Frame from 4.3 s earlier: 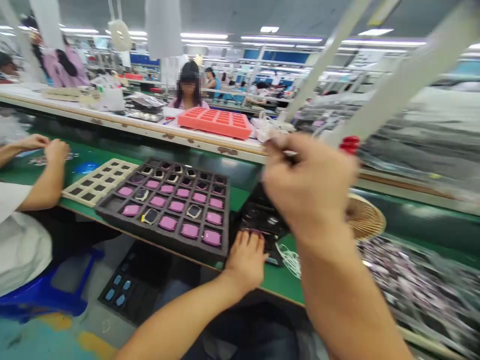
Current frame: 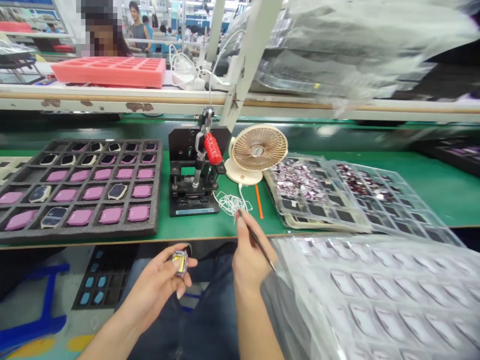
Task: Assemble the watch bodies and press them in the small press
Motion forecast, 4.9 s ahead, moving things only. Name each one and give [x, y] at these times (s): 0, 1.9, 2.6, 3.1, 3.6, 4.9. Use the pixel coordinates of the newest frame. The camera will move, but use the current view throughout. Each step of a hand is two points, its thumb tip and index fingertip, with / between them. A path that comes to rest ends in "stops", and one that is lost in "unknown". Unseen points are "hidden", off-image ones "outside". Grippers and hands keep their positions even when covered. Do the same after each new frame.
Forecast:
black tweezers: [257, 243] [315, 266] [284, 344] [200, 297] [177, 297] [199, 290]
purple watch body: [179, 262] [237, 312] [191, 271] [172, 272] [152, 272] [166, 280]
small watch component: hidden hidden [252, 323] [185, 289] hidden hidden
left hand: [183, 257]/[187, 246] [230, 293]/[234, 276] [180, 267]/[186, 250] [173, 271]/[176, 265] [170, 276]/[169, 270] [170, 271]/[181, 261]
right hand: [238, 222]/[240, 215] [305, 252]/[301, 255] [256, 312]/[247, 316] [188, 287]/[181, 285] [184, 292]/[171, 291] [184, 282]/[183, 273]

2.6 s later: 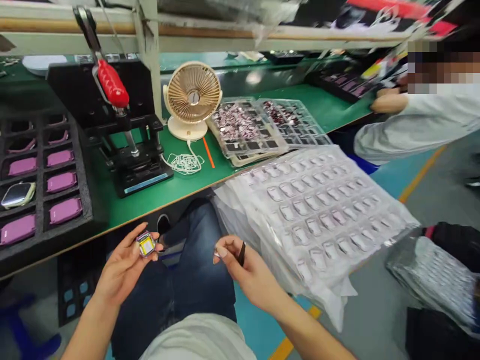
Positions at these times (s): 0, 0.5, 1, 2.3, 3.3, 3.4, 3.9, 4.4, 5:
black tweezers: [241, 255] [174, 256] [155, 267] [171, 252] [281, 185] [293, 185] [255, 220] [202, 268] [195, 287]
purple watch body: [146, 244] [146, 254] [137, 258] [145, 253] [186, 257] [185, 257] [172, 268] [166, 262] [165, 263]
purple watch back cover: hidden hidden hidden hidden hidden hidden [179, 260] [172, 258] [166, 262]
small watch component: [217, 254] [158, 257] hidden hidden hidden hidden hidden hidden hidden
left hand: [144, 242]/[148, 224] [142, 248]/[146, 241] [141, 254]/[141, 249] [134, 252]/[145, 237] [182, 251]/[188, 239] [178, 254]/[185, 240] [168, 272]/[174, 254] [166, 272]/[162, 250] [167, 279]/[158, 255]
right hand: [218, 245]/[214, 250] [161, 254]/[154, 256] [161, 259]/[148, 265] [154, 253]/[152, 245] [278, 193]/[282, 194] [283, 192]/[285, 191] [182, 258]/[181, 259] [176, 268]/[177, 260] [174, 274]/[167, 265]

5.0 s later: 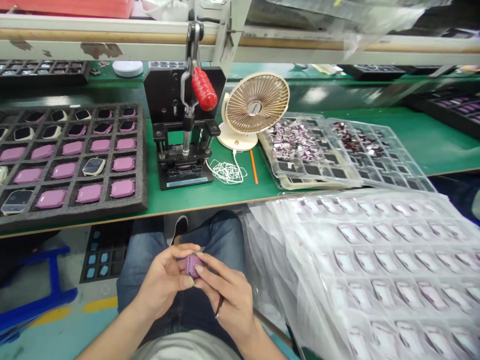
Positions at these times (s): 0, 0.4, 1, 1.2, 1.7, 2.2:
black tweezers: [220, 304] [205, 301] [206, 297] [225, 256] [265, 220] [291, 32]
purple watch body: [193, 266] [191, 260] [193, 267] [197, 257] [188, 238] [196, 191]
purple watch back cover: [194, 265] [191, 259] [193, 266] [197, 257] [188, 237] [196, 190]
left hand: [193, 283]/[188, 255] [191, 266]/[190, 250] [188, 265]/[188, 256] [193, 264]/[194, 244] [188, 235]/[199, 232] [196, 193]/[201, 191]
right hand: [199, 280]/[195, 268] [199, 275]/[192, 266] [192, 276]/[200, 283] [201, 250]/[208, 269] [232, 194]/[220, 202] [240, 51]/[230, 3]

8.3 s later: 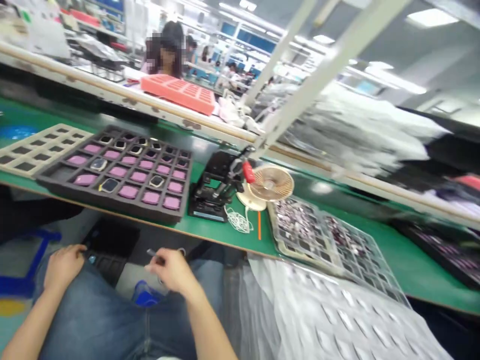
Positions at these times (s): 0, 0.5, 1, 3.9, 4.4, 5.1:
black tweezers: [156, 256] [268, 227] [265, 226] hidden [223, 273] [225, 268]
purple watch body: [182, 164] [182, 164] [182, 164] [188, 153] [177, 183] [187, 238]
left hand: [78, 254]/[84, 250] [124, 302]/[129, 295] [159, 315]/[171, 303] [188, 148]/[186, 147] [178, 175]/[184, 175] [190, 234]/[191, 225]
right hand: [150, 266]/[157, 265] [262, 224]/[259, 228] [256, 223]/[254, 228] unknown

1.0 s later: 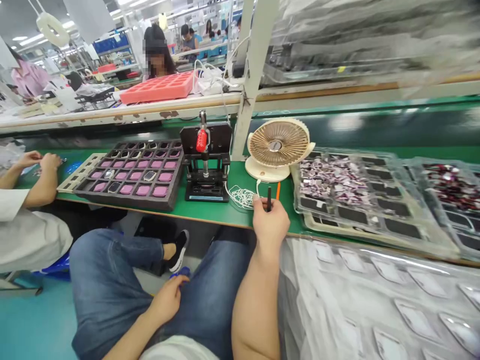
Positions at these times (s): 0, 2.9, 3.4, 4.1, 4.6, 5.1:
black tweezers: [269, 199] hidden [213, 251] [206, 244] [186, 247] [188, 251]
purple watch body: [173, 154] [173, 146] [147, 174] [165, 219] [166, 227] [169, 229]
left hand: [177, 293]/[189, 285] [171, 142]/[172, 142] [146, 167]/[154, 166] [165, 215]/[173, 209] [170, 226]/[177, 218] [171, 229]/[180, 220]

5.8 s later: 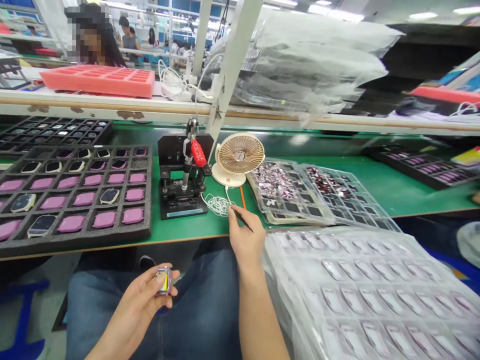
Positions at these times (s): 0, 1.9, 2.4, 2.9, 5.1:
black tweezers: [241, 219] hidden [259, 262] [205, 250] hidden
purple watch body: [163, 280] hidden [202, 256] [179, 250] hidden
small watch component: hidden hidden [231, 255] [181, 259] hidden
right hand: [230, 208]/[230, 205] [276, 200]/[279, 198] [232, 252]/[228, 245] [175, 259]/[182, 263] unknown

